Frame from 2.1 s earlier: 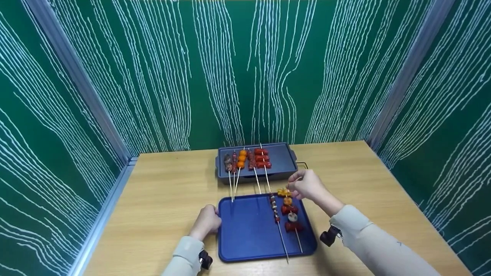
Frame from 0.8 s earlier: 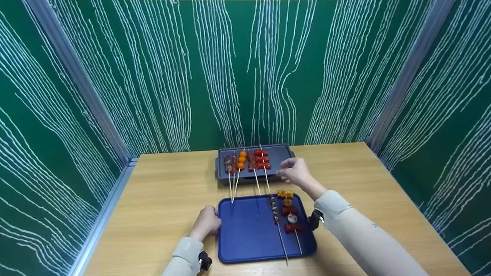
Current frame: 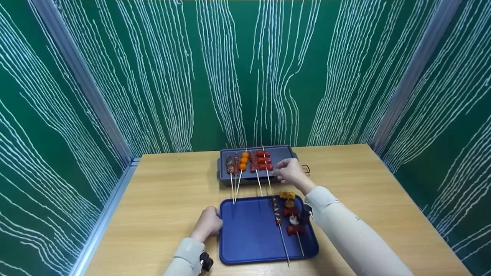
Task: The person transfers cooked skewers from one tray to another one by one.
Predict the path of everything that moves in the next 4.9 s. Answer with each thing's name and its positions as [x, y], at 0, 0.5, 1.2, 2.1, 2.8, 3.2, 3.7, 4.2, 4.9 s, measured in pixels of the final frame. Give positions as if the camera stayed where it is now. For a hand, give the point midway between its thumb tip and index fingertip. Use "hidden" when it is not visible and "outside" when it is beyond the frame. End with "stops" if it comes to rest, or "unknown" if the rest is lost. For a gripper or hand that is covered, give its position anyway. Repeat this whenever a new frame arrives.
right hand: [284, 169] [280, 173] [278, 180] [278, 182] [279, 179] stops

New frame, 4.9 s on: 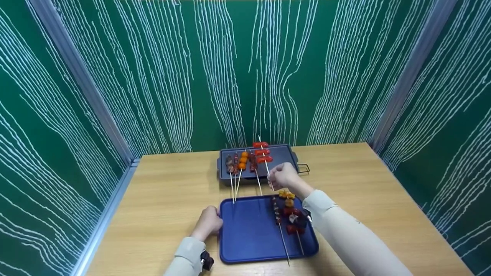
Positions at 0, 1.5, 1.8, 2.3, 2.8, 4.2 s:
red sausage skewer: [264, 156] [269, 165] [269, 168] [270, 176] [272, 184] [272, 205]
right hand: [279, 177] [286, 189] [287, 193] [288, 200] [289, 210] [291, 232]

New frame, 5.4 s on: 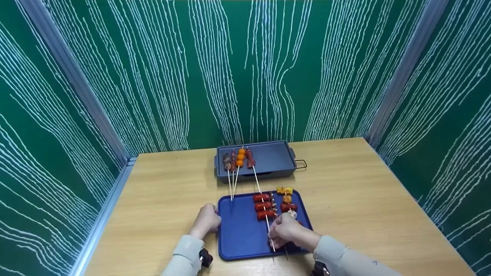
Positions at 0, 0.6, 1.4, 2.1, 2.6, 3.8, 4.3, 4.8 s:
right hand: [280, 234] [282, 235] [280, 237] [284, 216] [287, 203] [281, 181] [277, 175] [273, 172]

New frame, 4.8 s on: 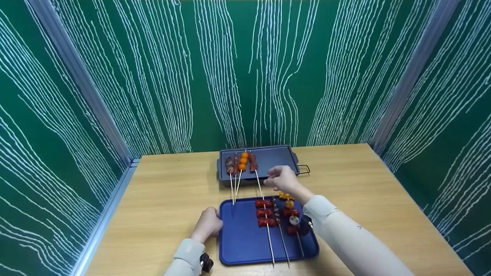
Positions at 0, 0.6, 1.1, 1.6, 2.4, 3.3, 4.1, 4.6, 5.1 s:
right hand: [276, 177] [272, 177] [270, 178] [268, 180] [267, 182] [267, 183] [267, 182] stops

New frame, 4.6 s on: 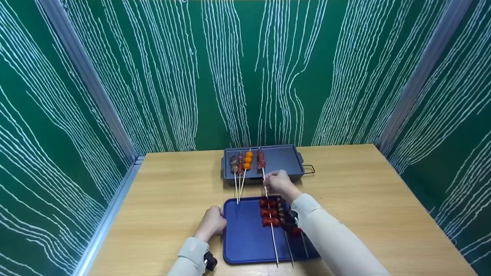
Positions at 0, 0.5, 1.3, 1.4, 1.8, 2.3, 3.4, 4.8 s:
red meat chunk skewer: [261, 160] [262, 159] [261, 159] [261, 160] [261, 161] [263, 164] [262, 169] [261, 189]
right hand: [274, 180] [275, 179] [275, 181] [274, 182] [275, 184] [278, 188] [279, 195] [279, 216]

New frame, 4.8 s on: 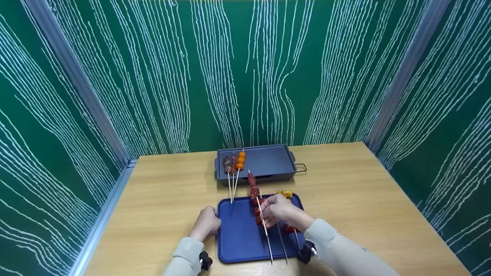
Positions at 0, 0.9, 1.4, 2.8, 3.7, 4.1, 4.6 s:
red meat chunk skewer: [254, 188] [251, 201] [251, 205] [249, 211] stops
right hand: [272, 213] [269, 227] [268, 231] [263, 237] [264, 240] stops

